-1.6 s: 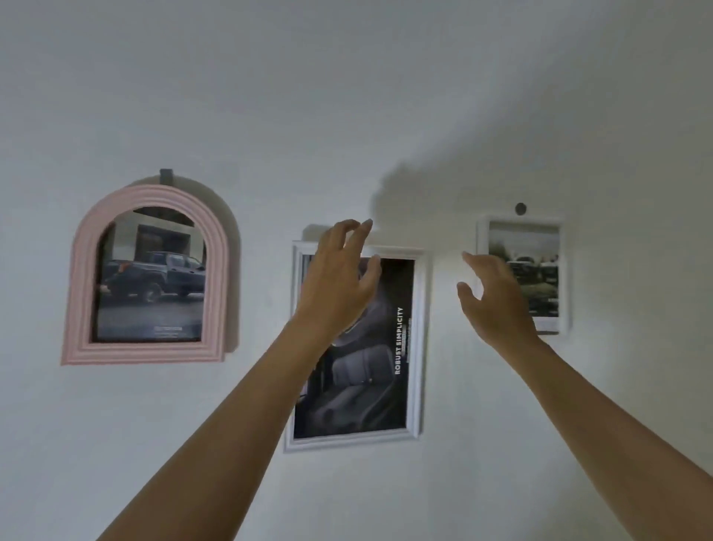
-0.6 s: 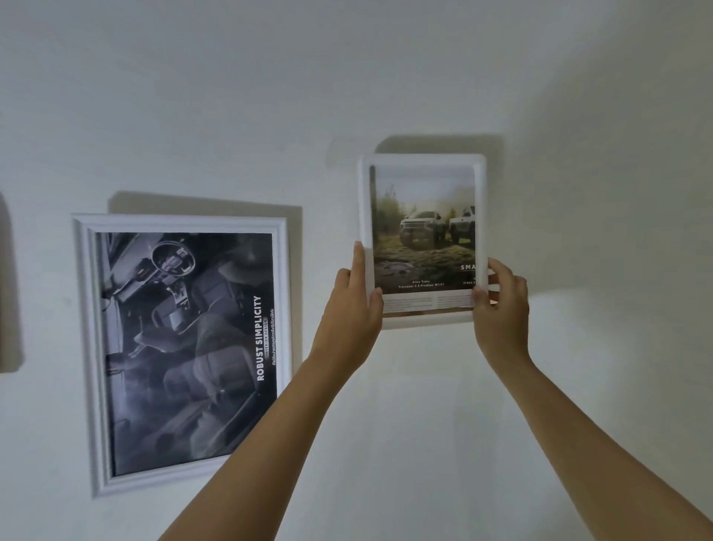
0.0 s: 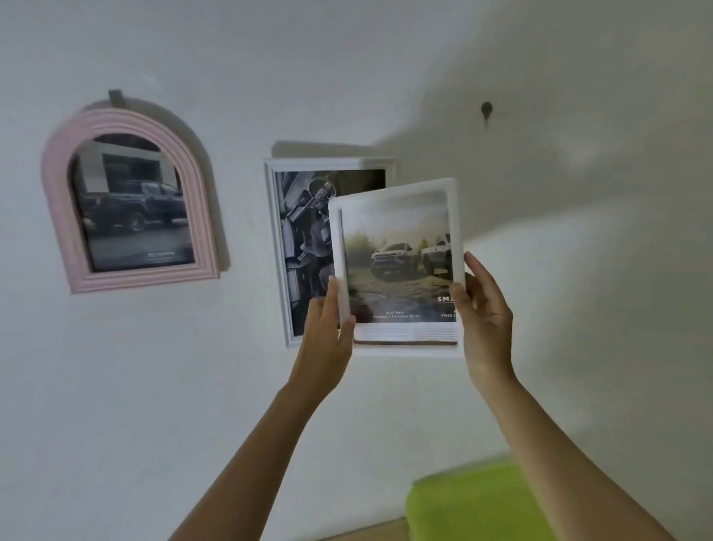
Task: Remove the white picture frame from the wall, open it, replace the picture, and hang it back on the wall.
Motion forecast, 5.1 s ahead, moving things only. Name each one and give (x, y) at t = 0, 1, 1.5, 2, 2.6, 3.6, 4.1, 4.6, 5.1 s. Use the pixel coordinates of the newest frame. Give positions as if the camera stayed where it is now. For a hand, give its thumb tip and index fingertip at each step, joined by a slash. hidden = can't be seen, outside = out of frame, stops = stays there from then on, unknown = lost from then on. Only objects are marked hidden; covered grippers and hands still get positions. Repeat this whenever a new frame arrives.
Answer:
small white picture frame: (398, 269) outside outside outside outside outside outside outside outside
left hand: (353, 310)/(333, 271) outside/(217, 506) outside outside outside outside outside outside outside
right hand: (452, 288)/(464, 257) outside outside outside outside outside outside outside outside

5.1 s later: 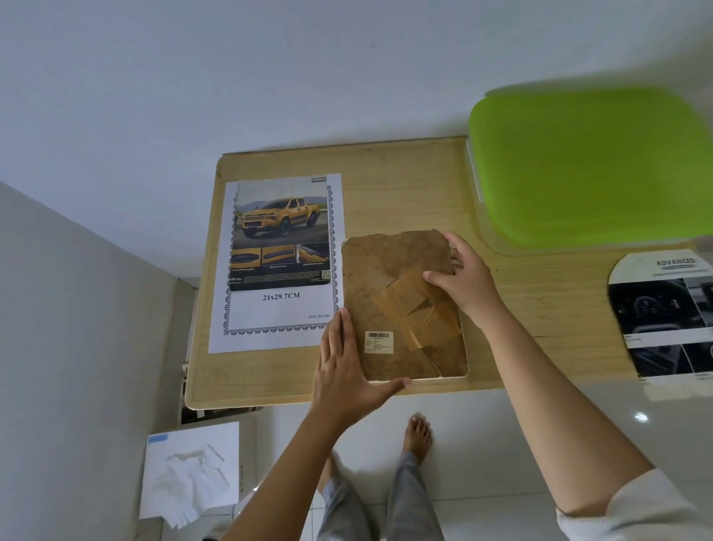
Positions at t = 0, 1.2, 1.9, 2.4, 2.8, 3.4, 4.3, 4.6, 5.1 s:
small white picture frame: (403, 308) (401, 309) (398, 307) (393, 306) (389, 313) (389, 314) (381, 323) stops
brown backing board: (403, 305) (400, 303) (398, 302) (437, 317) (495, 339) (515, 341) (530, 353) stops
picture of white trucks with a spec table on the back: hidden hidden hidden (403, 317) (403, 317) (403, 317) (397, 328) (387, 335) (516, 334)
left hand: (412, 381)/(341, 305) (412, 377)/(337, 306) (412, 379)/(337, 306) (407, 383)/(336, 310) (402, 394)/(337, 316) (401, 392)/(336, 319) (388, 403)/(322, 326) (382, 407)/(319, 324) (468, 338)/(439, 274)
right hand: (422, 275)/(441, 231) (442, 300)/(449, 275) (452, 303)/(452, 286) (492, 318)/(490, 295) (556, 349)/(554, 331) (480, 339)/(492, 309) (446, 324)/(443, 306) (449, 332)/(444, 306) (572, 334)/(585, 305)

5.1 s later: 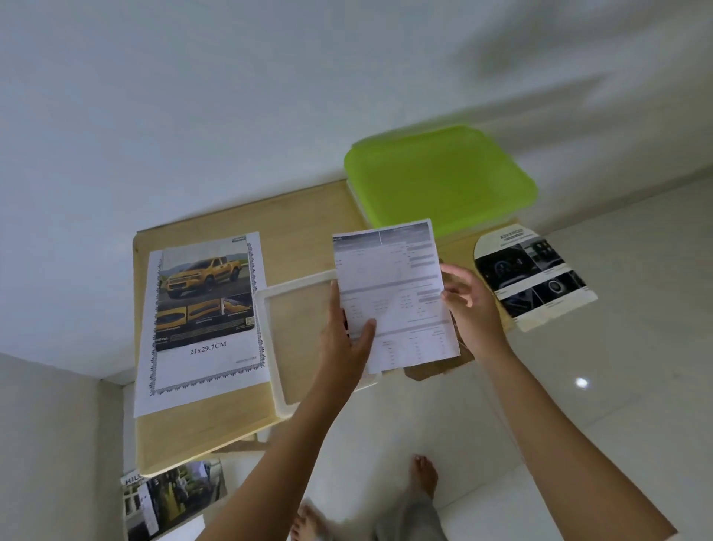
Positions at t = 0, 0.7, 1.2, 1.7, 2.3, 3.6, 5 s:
picture of white trucks with a spec table on the back: (393, 296) (547, 277) (531, 278) (533, 276) (517, 277) stops
left hand: (375, 318)/(341, 277) (531, 300)/(507, 255) (519, 299)/(501, 264) (467, 281)/(455, 268) (193, 324)/(184, 310) (175, 358)/(153, 329) (170, 360)/(152, 329)
right hand: (441, 292)/(438, 268) (584, 275)/(568, 258) (565, 273)/(554, 257) (537, 273)/(529, 260) (292, 282)/(289, 266) (182, 317)/(234, 270) (186, 296)/(219, 265)

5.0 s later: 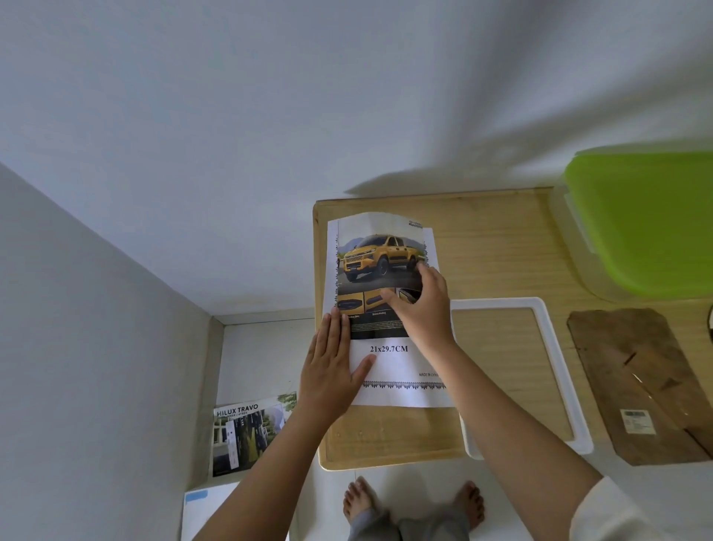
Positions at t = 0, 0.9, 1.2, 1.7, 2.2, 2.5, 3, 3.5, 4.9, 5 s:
brown backing board: (646, 384) (646, 384) (646, 384) (646, 384) (646, 384) (646, 384) (646, 384) (646, 384) (662, 398) (668, 398)
yellow pickup truck picture: (381, 276) (396, 266) (417, 279) (439, 280) (497, 355) (499, 370) (485, 371) (481, 367) (443, 349) (443, 349)
left hand: (372, 358)/(341, 312) (402, 263)/(374, 236) (418, 236)/(397, 208) (421, 249)/(408, 216) (467, 332)/(467, 305) (478, 354)/(465, 328) (475, 365)/(447, 326) (472, 358)/(447, 326) (673, 411)/(609, 365) (678, 415)/(612, 366)
right hand: (383, 289)/(416, 261) (435, 283)/(440, 244) (433, 294)/(434, 252) (492, 291)/(492, 260) (552, 354)/(550, 319) (566, 373)/(568, 341) (551, 383)/(561, 346) (553, 376)/(562, 338) (703, 390)/(701, 362) (709, 389)/(708, 363)

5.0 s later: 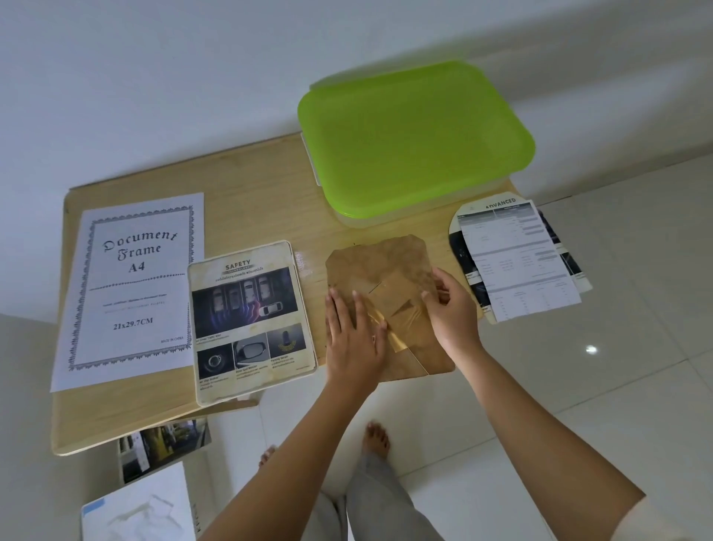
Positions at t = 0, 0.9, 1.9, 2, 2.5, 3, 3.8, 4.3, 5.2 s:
brown backing board: (391, 308) (257, 319) (249, 321) (248, 320) (248, 318) (246, 319) (243, 318) stops
left hand: (381, 321)/(350, 290) (242, 335)/(216, 297) (232, 326)/(192, 297) (232, 323)/(191, 294) (233, 321)/(193, 293) (233, 378)/(186, 306) (233, 374)/(183, 305) (230, 371)/(182, 309) (222, 370)/(186, 316)
right hand: (424, 291)/(430, 267) (299, 295)/(305, 268) (277, 295)/(284, 264) (276, 294)/(283, 263) (275, 291)/(283, 263) (281, 355)/(299, 285) (280, 349)/(294, 286) (242, 347)/(247, 297) (246, 346)/(254, 296)

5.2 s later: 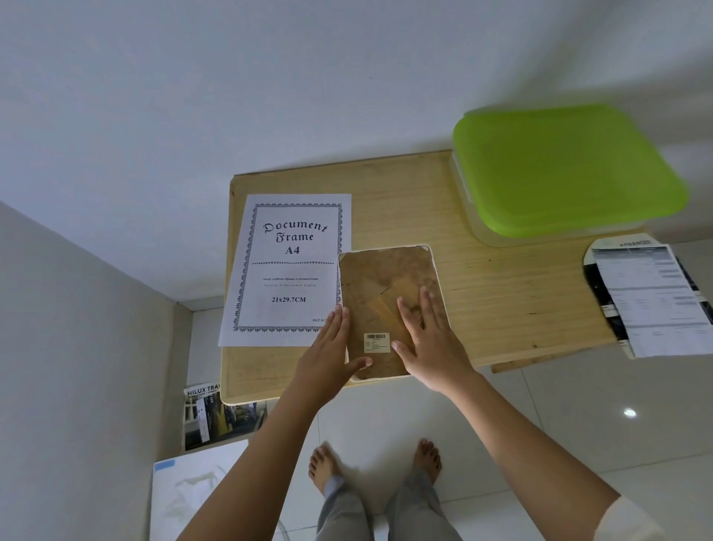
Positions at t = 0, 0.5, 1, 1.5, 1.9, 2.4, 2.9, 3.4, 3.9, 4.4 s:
small white picture frame: (394, 311) (393, 311) (393, 312) (393, 311) (393, 308) (399, 305) (420, 230) (367, 215) (404, 163) outside
yellow pickup truck picture: hidden hidden hidden hidden hidden hidden hidden (377, 214) (404, 163) outside
left hand: (375, 354)/(344, 300) (375, 355)/(344, 301) (376, 367)/(344, 302) (375, 365)/(343, 300) (380, 362)/(344, 302) (380, 367)/(346, 305) (427, 196)/(369, 162) (340, 166)/(291, 131) (325, 86)/(312, 39) unknown
right hand: (394, 337)/(405, 292) (393, 338)/(407, 292) (412, 348)/(410, 296) (420, 337)/(426, 300) (432, 329)/(447, 297) (434, 321)/(447, 288) (445, 275)/(435, 223) (408, 245)/(402, 209) (473, 160)/(476, 126) outside

